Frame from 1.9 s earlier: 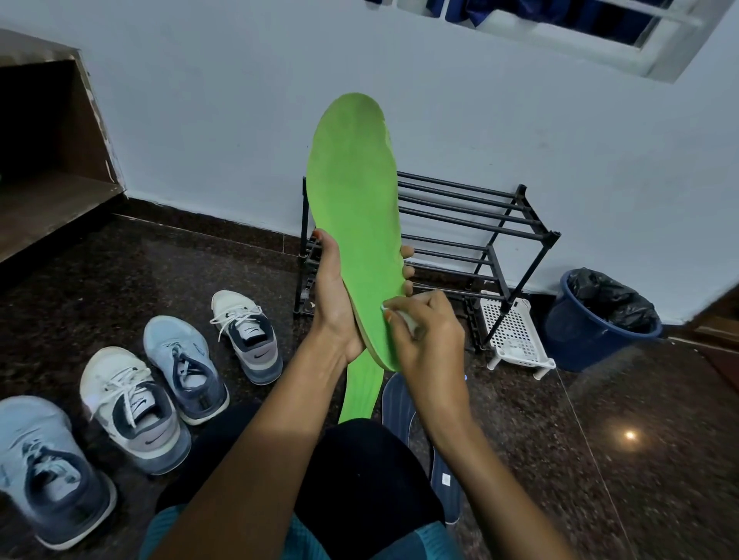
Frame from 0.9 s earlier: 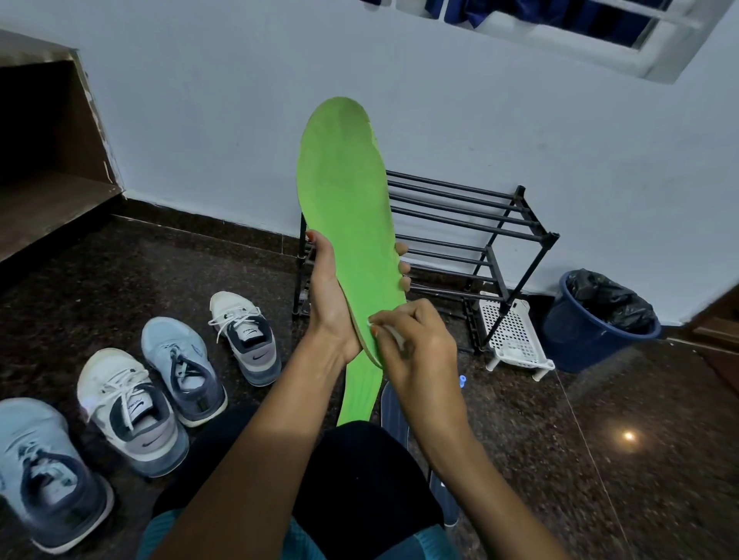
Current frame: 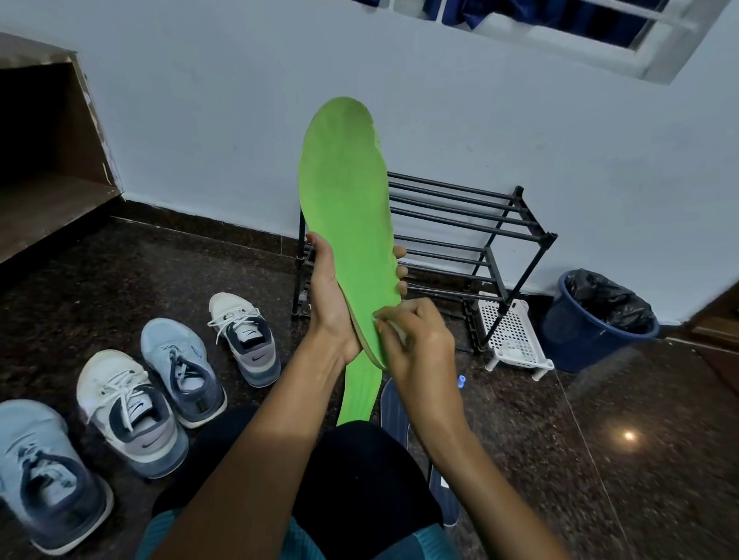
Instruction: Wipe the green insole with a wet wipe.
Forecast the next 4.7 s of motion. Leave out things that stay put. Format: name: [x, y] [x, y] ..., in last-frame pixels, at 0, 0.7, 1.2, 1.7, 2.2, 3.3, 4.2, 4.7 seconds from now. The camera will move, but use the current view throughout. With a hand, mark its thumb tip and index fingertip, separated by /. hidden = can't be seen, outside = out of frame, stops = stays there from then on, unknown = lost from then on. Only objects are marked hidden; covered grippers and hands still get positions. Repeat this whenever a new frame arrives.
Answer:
green insole: [353, 229] [358, 231] [354, 233] [355, 231] [356, 229] [372, 226] [366, 231] [371, 235]
folded white wet wipe: [378, 321] [361, 329] [362, 322] [385, 312] [389, 310] [396, 308] [368, 325] [363, 307]
left hand: [317, 227]/[413, 250] [323, 227]/[411, 251] [319, 229]/[405, 247] [317, 229]/[407, 245] [318, 230]/[408, 247] [360, 234]/[416, 255] [335, 233]/[413, 258] [335, 234]/[411, 261]
right hand: [382, 322]/[373, 313] [365, 329]/[353, 320] [367, 324]/[356, 315] [389, 316]/[384, 304] [391, 311]/[385, 300] [400, 314]/[396, 300] [373, 328]/[363, 318] [369, 313]/[360, 304]

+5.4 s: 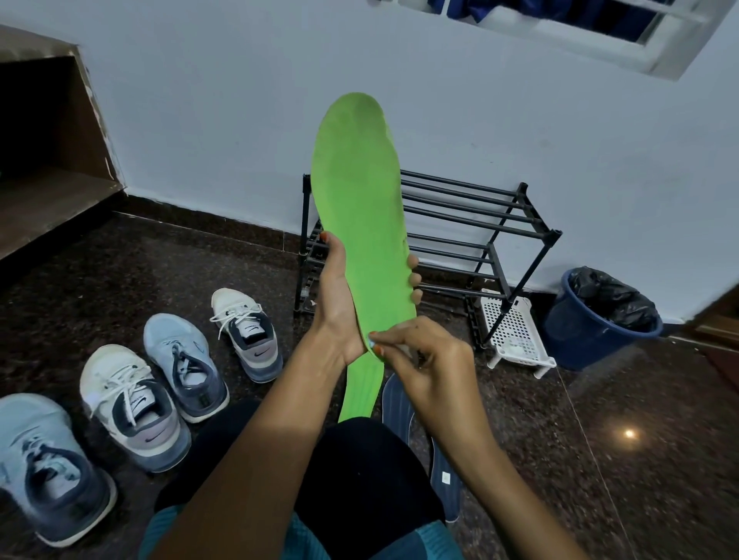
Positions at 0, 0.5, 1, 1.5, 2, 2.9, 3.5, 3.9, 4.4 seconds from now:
folded white wet wipe: [373, 341] [372, 340] [370, 338] [384, 321] [386, 314] [393, 305] [398, 323] [382, 350] [401, 329]
left hand: [332, 225]/[416, 251] [329, 225]/[412, 248] [330, 225]/[412, 248] [328, 227]/[411, 249] [328, 227]/[411, 250] [334, 228]/[413, 251] [334, 226]/[416, 252] [323, 225]/[405, 246] [319, 222]/[402, 240]
right hand: [376, 344]/[366, 333] [374, 347]/[368, 339] [372, 345]/[367, 335] [388, 326]/[384, 320] [390, 321]/[384, 313] [397, 311]/[393, 304] [405, 326]/[396, 318] [382, 351]/[374, 345] [411, 331]/[400, 324]

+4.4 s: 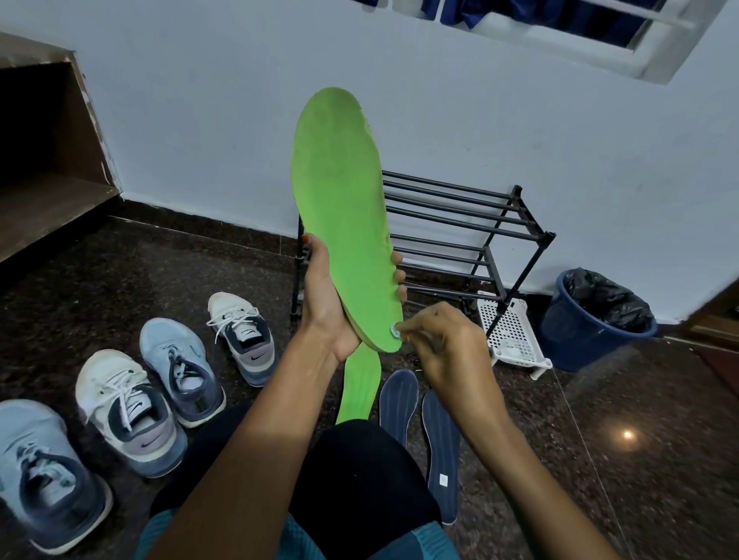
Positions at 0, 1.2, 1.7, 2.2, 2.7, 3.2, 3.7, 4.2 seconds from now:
green insole: [349, 219] [357, 228] [371, 233] [379, 230] [376, 231] [368, 229] [367, 237] [374, 236]
folded white wet wipe: [396, 331] [382, 339] [386, 313] [389, 290] [387, 315] [388, 317] [365, 336] [358, 335]
left hand: [314, 226]/[396, 243] [322, 230]/[405, 254] [332, 235]/[411, 263] [342, 239]/[411, 262] [335, 233]/[414, 264] [328, 234]/[408, 256] [330, 231]/[412, 256] [335, 231]/[416, 256]
right hand: [405, 333]/[395, 326] [386, 340]/[379, 337] [393, 317]/[390, 313] [396, 292]/[396, 292] [393, 317]/[390, 313] [395, 322]/[388, 315] [370, 342]/[361, 335] [366, 341]/[356, 330]

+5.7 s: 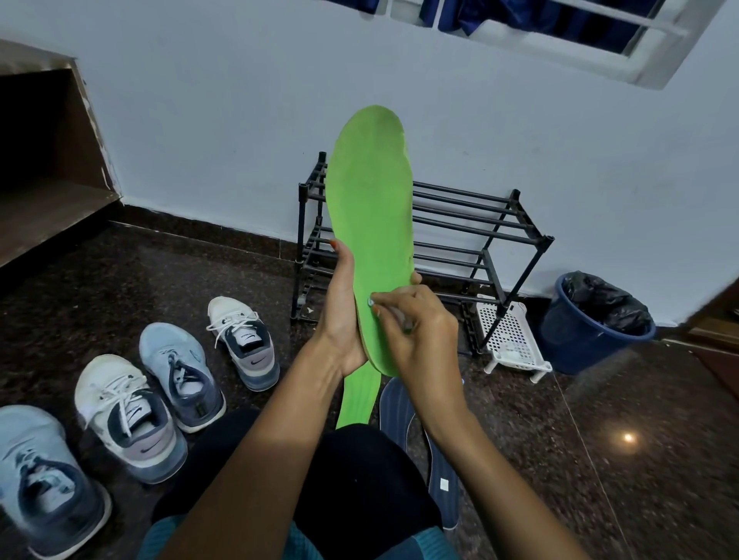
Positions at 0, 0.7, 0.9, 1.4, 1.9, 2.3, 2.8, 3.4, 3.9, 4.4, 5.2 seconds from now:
green insole: [376, 237] [371, 237] [373, 235] [367, 233] [371, 232] [378, 236] [387, 241] [399, 251] [406, 257] [403, 255] [383, 252]
folded white wet wipe: [373, 301] [366, 331] [364, 348] [363, 356] [382, 332] [400, 305] [402, 274] [407, 257] [419, 254] [411, 269] [373, 325]
left hand: [339, 239]/[421, 269] [335, 237]/[415, 262] [334, 236]/[417, 260] [329, 236]/[413, 258] [332, 238]/[413, 262] [341, 238]/[423, 268] [354, 244]/[415, 262] [400, 280]/[409, 266] [405, 284]/[411, 272] [400, 283]/[409, 268] [366, 253]/[411, 274]
right hand: [381, 308]/[375, 295] [371, 335]/[362, 324] [368, 351]/[360, 342] [369, 355]/[358, 348] [385, 337]/[378, 328] [404, 309]/[400, 299] [407, 278]/[403, 268] [416, 262]/[409, 252] [428, 255]/[422, 243] [418, 271]/[413, 259] [378, 330]/[370, 318]

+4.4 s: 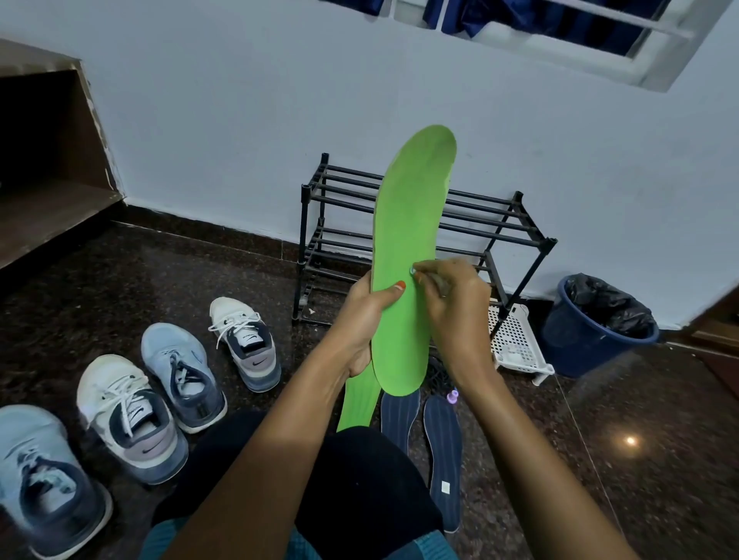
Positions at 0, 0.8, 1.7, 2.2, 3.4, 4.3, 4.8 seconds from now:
green insole: [405, 257] [386, 255] [389, 256] [371, 254] [362, 243] [383, 249] [367, 245]
folded white wet wipe: [413, 271] [375, 327] [366, 294] [369, 366] [380, 367] [394, 334] [390, 344]
left hand: [403, 285]/[412, 271] [369, 255]/[414, 276] [354, 246]/[416, 272] [337, 238]/[413, 270] [330, 239]/[405, 265] [347, 242]/[409, 266] [332, 239]/[405, 267]
right hand: [421, 273]/[415, 261] [380, 332]/[372, 320] [374, 300]/[365, 288] [373, 367]/[363, 360] [383, 370]/[375, 362] [401, 333]/[397, 326] [394, 352]/[387, 343]

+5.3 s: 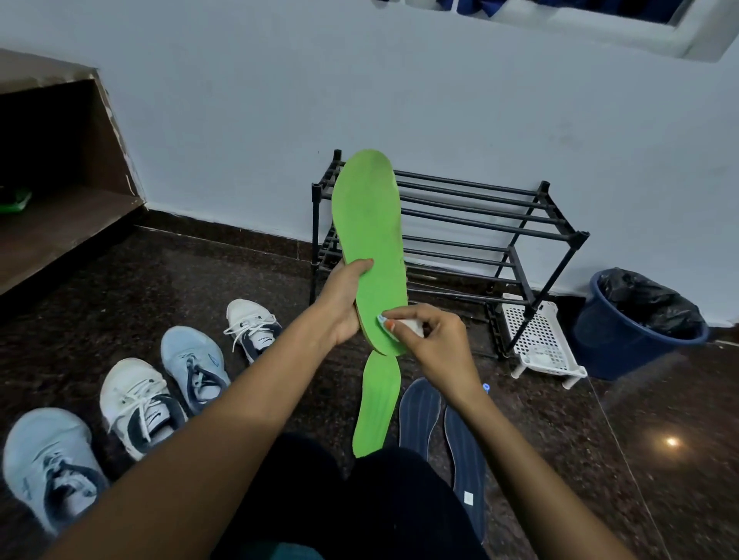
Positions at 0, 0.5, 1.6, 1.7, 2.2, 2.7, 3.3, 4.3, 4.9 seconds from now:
green insole: [373, 249] [345, 341] [327, 398] [327, 399] [331, 395] [329, 390] [329, 390] [329, 390] hidden
green insole: [378, 403] [378, 403] [378, 403] [378, 403] [378, 403] [377, 401] [383, 384] [458, 355] [453, 428]
folded white wet wipe: [398, 324] [360, 374] [332, 430] [331, 430] [361, 408] [387, 407] [396, 386] [483, 337] [484, 412]
left hand: [369, 264]/[381, 262] [343, 354]/[345, 347] [324, 410]/[315, 402] [324, 411]/[312, 401] [330, 398]/[328, 384] [362, 404]/[361, 401] [369, 389]/[369, 385] [420, 285]/[429, 292] [380, 265]/[440, 282]
right hand: [383, 322]/[379, 316] [353, 373]/[351, 370] [328, 429]/[324, 425] [327, 430]/[323, 426] [356, 403]/[355, 402] [386, 402]/[391, 399] [393, 379]/[399, 378] [475, 332]/[473, 321] [477, 402]/[473, 388]

